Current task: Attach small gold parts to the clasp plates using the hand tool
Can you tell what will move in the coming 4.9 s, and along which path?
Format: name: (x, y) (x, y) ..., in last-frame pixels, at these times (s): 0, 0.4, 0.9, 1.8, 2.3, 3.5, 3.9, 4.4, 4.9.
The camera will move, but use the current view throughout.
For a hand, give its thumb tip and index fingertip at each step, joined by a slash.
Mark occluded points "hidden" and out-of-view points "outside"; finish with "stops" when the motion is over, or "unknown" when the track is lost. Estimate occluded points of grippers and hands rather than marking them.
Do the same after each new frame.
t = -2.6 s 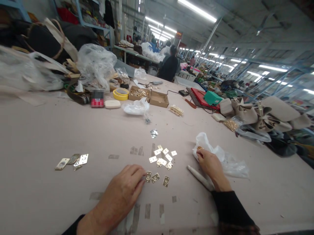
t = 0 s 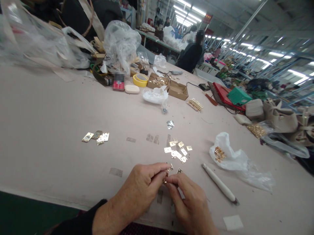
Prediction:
white-wrapped hand tool: (220, 185) (220, 185) (220, 185) (220, 185) (220, 185) (220, 185) (215, 176) (214, 175) (174, 166)
gold clasp plate: (165, 176) (165, 175) (167, 174) (157, 170) (152, 168) (149, 170) (150, 168) stops
left hand: (166, 172)/(174, 167) (165, 171)/(170, 167) (163, 178)/(174, 176) (150, 166)/(156, 164) (146, 179)/(152, 172) (144, 185)/(154, 173) (141, 181)/(153, 174) (144, 183)/(154, 173) (147, 188)/(153, 173)
right hand: (171, 185)/(164, 184) (167, 181)/(164, 185) (166, 180)/(168, 172) (169, 163)/(165, 157) (171, 127)/(168, 128) (155, 166)/(154, 169) (208, 174)/(210, 167) (223, 168)/(221, 163) (189, 149)/(185, 155)

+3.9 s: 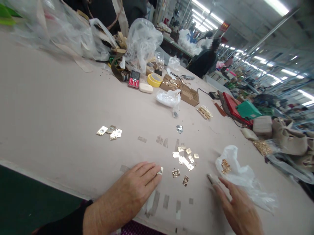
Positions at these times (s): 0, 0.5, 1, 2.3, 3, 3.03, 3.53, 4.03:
white-wrapped hand tool: (220, 189) (224, 188) (184, 174) (185, 175) (186, 172) (188, 174) (201, 187) (189, 192)
gold clasp plate: (160, 171) (160, 171) (160, 170) (160, 171) (161, 173) (161, 174) (160, 193) (161, 194)
left hand: (150, 183)/(162, 177) (153, 186)/(162, 177) (156, 191)/(162, 177) (157, 191)/(163, 176) (155, 180)/(161, 179) (156, 179)/(163, 177) (153, 209)/(159, 202) (157, 213)/(164, 201)
right hand: (214, 185)/(215, 178) (235, 183)/(232, 177) (201, 158)/(196, 163) (183, 160)/(176, 167) (182, 157)/(176, 163) (186, 158)/(179, 164) (210, 170)/(203, 176) (204, 174)/(198, 178)

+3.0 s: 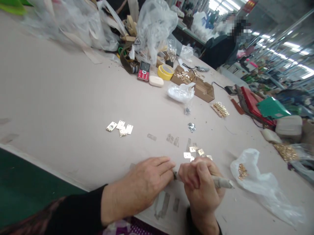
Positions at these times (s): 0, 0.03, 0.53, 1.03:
white-wrapped hand tool: (204, 180) (207, 183) (228, 204) (206, 202)
gold clasp plate: (173, 175) (173, 176) (171, 196) (171, 197)
left hand: (166, 182)/(172, 180) (167, 181)/(174, 179) (164, 213)/(170, 206) (168, 216)/(175, 205)
right hand: (200, 163)/(192, 169) (205, 164)/(197, 171) (234, 180)/(225, 186) (222, 182)/(215, 186)

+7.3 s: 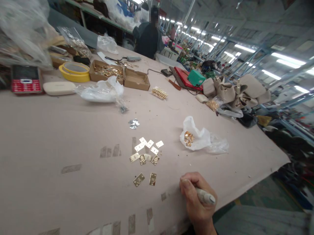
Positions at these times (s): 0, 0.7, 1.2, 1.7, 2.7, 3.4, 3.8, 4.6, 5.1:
white-wrapped hand tool: (200, 193) (205, 193) (204, 196) (181, 184) (183, 180) stops
gold clasp plate: (134, 157) (134, 157) (134, 157) (134, 157) (136, 157) (122, 187) (123, 196) (118, 197) (118, 196)
small gold twist knob: hidden hidden hidden hidden hidden (191, 140) (144, 187) (131, 188) (121, 196)
right hand: (183, 180)/(181, 187) (188, 181)/(184, 183) (187, 181)/(184, 185) (168, 180)/(170, 174) (188, 142)/(185, 143) (190, 140)/(188, 143) (143, 181)/(142, 187) (129, 186)/(134, 197) (124, 198)/(122, 197)

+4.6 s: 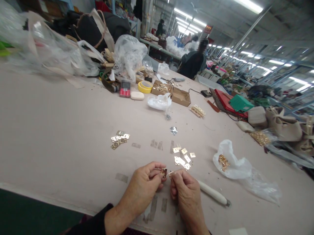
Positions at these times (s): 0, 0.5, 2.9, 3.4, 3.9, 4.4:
gold clasp plate: (164, 174) (164, 174) hidden (153, 178) stops
small gold twist knob: (171, 174) (165, 176) hidden hidden hidden hidden
right hand: (172, 170)/(171, 183) (167, 177)/(164, 177) (173, 155)/(173, 166) (169, 170)/(164, 168) (167, 168)/(166, 169) (168, 164)/(166, 164)

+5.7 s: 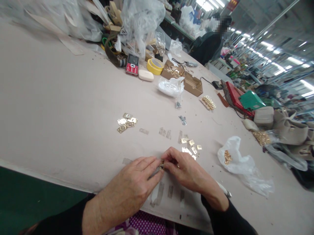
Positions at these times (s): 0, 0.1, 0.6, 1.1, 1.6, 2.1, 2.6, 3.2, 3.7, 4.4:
white-wrapped hand tool: (221, 187) (221, 187) (213, 183) (207, 180) (198, 170) (184, 163) (188, 166) (185, 161) (201, 169) (214, 187)
left hand: (157, 183)/(165, 172) (157, 183)/(165, 172) (158, 183)/(165, 172) (160, 181)/(165, 171) (157, 180)/(166, 171) (158, 186)/(165, 171) (158, 186)/(166, 172) (159, 185)/(166, 170) (154, 182)/(159, 179) (155, 191)/(159, 191)
right hand: (167, 164)/(163, 164) (168, 164)/(162, 163) (171, 158)/(166, 158) (203, 181)/(200, 174) (224, 154)/(218, 163) (208, 147)/(203, 155) (211, 153)/(201, 168) (209, 151)/(198, 166) (210, 154)/(203, 176) (228, 169)/(223, 185)

